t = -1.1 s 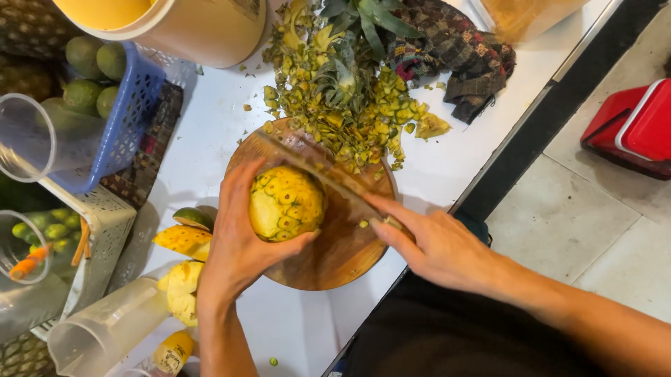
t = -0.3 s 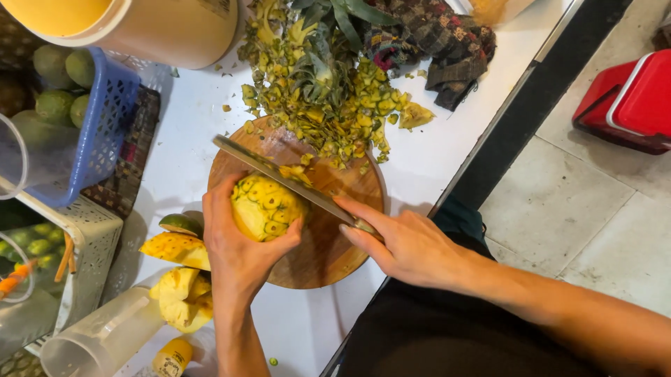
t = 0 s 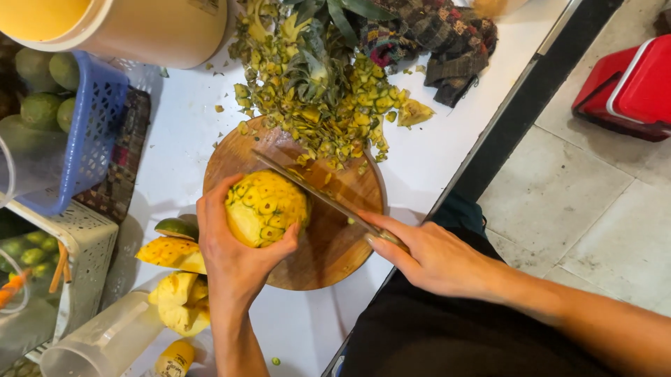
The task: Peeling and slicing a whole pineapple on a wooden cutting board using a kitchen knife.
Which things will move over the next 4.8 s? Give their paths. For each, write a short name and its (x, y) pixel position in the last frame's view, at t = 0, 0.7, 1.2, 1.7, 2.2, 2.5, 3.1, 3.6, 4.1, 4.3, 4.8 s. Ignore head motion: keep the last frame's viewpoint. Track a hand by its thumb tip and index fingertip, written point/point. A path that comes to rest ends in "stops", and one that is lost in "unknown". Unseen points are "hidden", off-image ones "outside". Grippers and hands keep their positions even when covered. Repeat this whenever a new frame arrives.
peeled yellow pineapple: (266, 208) (268, 220) (243, 240) stops
kitchen knife with wooden handle: (330, 201) (340, 245) (423, 235) (638, 231) outside outside (396, 239) (341, 247) stops
dark checkered cloth: (435, 40) (435, 40) (435, 40) (435, 40) (435, 40) (435, 40) (435, 40) outside outside (445, 106) (533, 48)
left hand: (293, 230)/(239, 179) (295, 240)/(231, 204) (380, 199)/(343, 145) (400, 121)/(428, 42) (359, 89)/(319, 17) (526, 81)/(503, 2) (338, 58)/(338, 39) (415, 54)/(380, 13) (266, 9)/outside (322, 18)/outside (524, 50)/(566, 36)
right hand: (380, 243)/(361, 214) (379, 231)/(364, 228) (428, 172)/(410, 126) (530, 132)/(542, 9) (626, 114)/(583, 71) (611, 67)/(591, 141) (396, 185)/(374, 148) outside outside (460, 164)/(442, 113) outside

